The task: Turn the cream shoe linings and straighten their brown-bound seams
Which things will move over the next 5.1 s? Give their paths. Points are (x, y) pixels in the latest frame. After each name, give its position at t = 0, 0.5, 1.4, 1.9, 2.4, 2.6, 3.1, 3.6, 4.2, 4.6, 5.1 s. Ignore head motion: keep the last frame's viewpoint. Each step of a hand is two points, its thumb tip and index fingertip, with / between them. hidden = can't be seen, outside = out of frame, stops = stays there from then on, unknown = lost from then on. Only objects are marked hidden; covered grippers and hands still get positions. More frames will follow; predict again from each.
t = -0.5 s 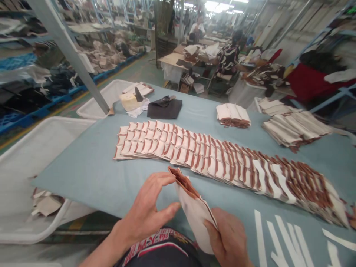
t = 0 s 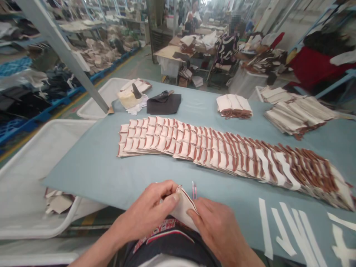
cream shoe lining with brown seams: (185, 208) (177, 221) (190, 249) (180, 239) (167, 217) (167, 213) (180, 237) (174, 227) (167, 213) (168, 251) (161, 252)
left hand: (177, 199)/(177, 210) (173, 221)/(174, 232) (194, 239)/(177, 249) (179, 226)/(172, 240) (176, 227)/(178, 243) (177, 224)/(178, 240) (182, 223)/(177, 230) (180, 219)/(177, 231) (171, 214)/(169, 227) (167, 222)/(166, 232) (161, 224)/(158, 238)
right hand: (192, 208)/(194, 219) (177, 218)/(185, 218) (193, 231)/(194, 238) (184, 223)/(186, 232) (189, 223)/(188, 235) (189, 220)/(188, 233) (186, 218)/(187, 225) (185, 217)/(183, 211) (172, 221)/(174, 210) (175, 223)/(171, 213) (172, 216)/(170, 224)

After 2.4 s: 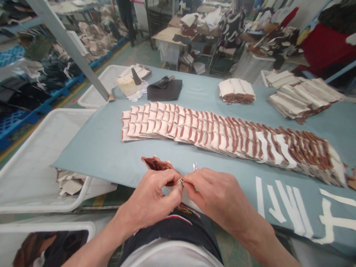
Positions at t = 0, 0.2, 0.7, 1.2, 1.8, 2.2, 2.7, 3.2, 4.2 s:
cream shoe lining with brown seams: (170, 178) (170, 175) (181, 192) (175, 186) (169, 175) (171, 196) (165, 198) (168, 192) (173, 183)
left hand: (177, 185)/(179, 196) (178, 183)/(180, 194) (183, 180)/(179, 188) (181, 178)/(179, 188) (173, 174)/(171, 185) (170, 177)/(169, 186) (164, 178)/(162, 190) (164, 171)/(158, 181) (166, 163)/(165, 170)
right hand: (189, 181)/(189, 192) (189, 180)/(188, 190) (186, 179)/(187, 184) (185, 179)/(184, 176) (174, 181)/(176, 173) (177, 178)/(173, 168) (174, 173)/(172, 180) (174, 166)/(172, 168) (177, 168)/(184, 170)

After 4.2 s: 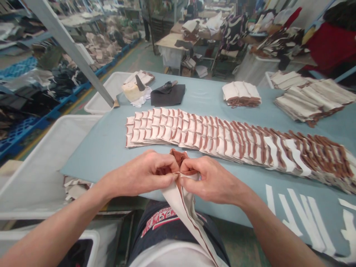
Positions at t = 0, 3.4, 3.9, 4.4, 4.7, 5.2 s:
cream shoe lining with brown seams: (181, 199) hidden (181, 173) (176, 184) (185, 193) (194, 197)
white fabric strip: (272, 151) (252, 132) (187, 154) (176, 162) (191, 171) (230, 211)
right hand: (184, 181)/(192, 184) (243, 134)/(238, 144) (187, 158)/(188, 170) (178, 167)/(173, 167) (183, 176)/(185, 175) (213, 187)/(213, 201)

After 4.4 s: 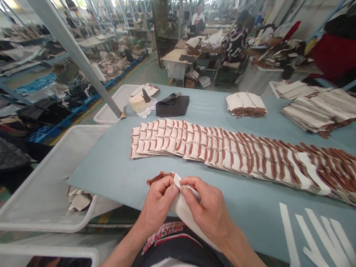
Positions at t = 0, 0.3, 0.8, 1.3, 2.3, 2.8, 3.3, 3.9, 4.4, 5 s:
cream shoe lining with brown seams: (182, 206) (192, 216) (201, 222) (193, 222) (195, 211) (191, 201) (190, 201) (191, 204) (187, 199) (184, 199)
white fabric strip: (182, 185) (196, 194) (237, 244) (208, 228) (210, 219) (209, 209) (202, 212) (203, 223) (190, 226) (191, 227)
left hand: (180, 183)/(177, 196) (192, 194)/(189, 210) (195, 196)/(193, 216) (190, 197)/(183, 217) (192, 195)/(191, 203) (190, 192)/(193, 201) (188, 187)/(191, 194) (192, 191)/(197, 201) (179, 191)/(185, 195) (177, 191)/(189, 194)
right hand: (184, 187)/(179, 186) (189, 198)/(192, 195) (222, 215)/(223, 229) (197, 207)/(203, 214) (195, 195)/(199, 199) (196, 188)/(200, 196) (192, 186)/(198, 196) (199, 194)/(191, 177) (188, 192)/(201, 198) (190, 193)/(196, 199)

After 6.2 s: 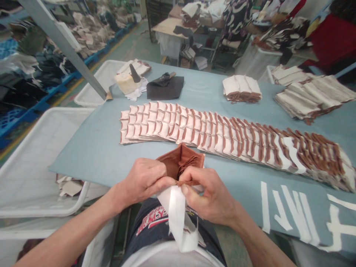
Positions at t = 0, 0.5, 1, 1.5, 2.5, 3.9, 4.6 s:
cream shoe lining with brown seams: (179, 185) (184, 191) (193, 208) (192, 220) (197, 217) (210, 264) (208, 264)
white fabric strip: (178, 219) (181, 226) (181, 247) outside (169, 259) outside outside
left hand: (173, 180)/(157, 189) (192, 184)/(167, 196) (190, 192)/(169, 201) (190, 226)/(166, 230) (164, 189)/(170, 179) (212, 212)/(205, 230) (224, 240)/(202, 236)
right hand: (186, 188)/(187, 194) (187, 187)/(195, 198) (187, 200)/(197, 216) (192, 219)/(189, 228) (229, 201)/(236, 220) (226, 212)/(229, 215) (216, 217)/(227, 223)

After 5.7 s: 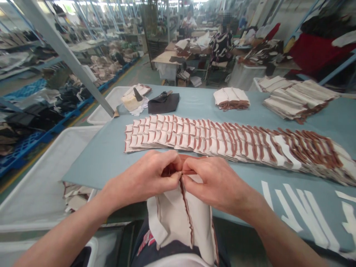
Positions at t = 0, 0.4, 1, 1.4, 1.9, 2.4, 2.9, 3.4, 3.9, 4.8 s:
cream shoe lining with brown seams: (181, 208) (182, 210) (183, 213) (182, 210) (182, 205) (183, 199) (181, 188) (180, 182) (177, 177) (178, 173)
white fabric strip: (156, 222) (157, 228) (158, 230) (158, 225) (157, 216) (159, 209) (156, 197) (158, 191) (156, 190) (158, 188)
left hand: (172, 175)/(174, 179) (173, 180)/(176, 184) (179, 181)/(175, 192) (174, 178)/(176, 184) (177, 173)/(183, 179) (177, 170)/(184, 173) (181, 162)/(178, 166) (185, 162)/(166, 169) (182, 164)/(171, 171) (170, 162)/(156, 167)
right hand: (188, 176)/(188, 182) (189, 178)/(192, 187) (193, 183)/(195, 187) (188, 178)/(193, 184) (193, 174)/(199, 181) (190, 170)/(195, 174) (190, 163)/(194, 168) (190, 162)/(194, 169) (188, 162)/(186, 170) (190, 161)/(194, 162)

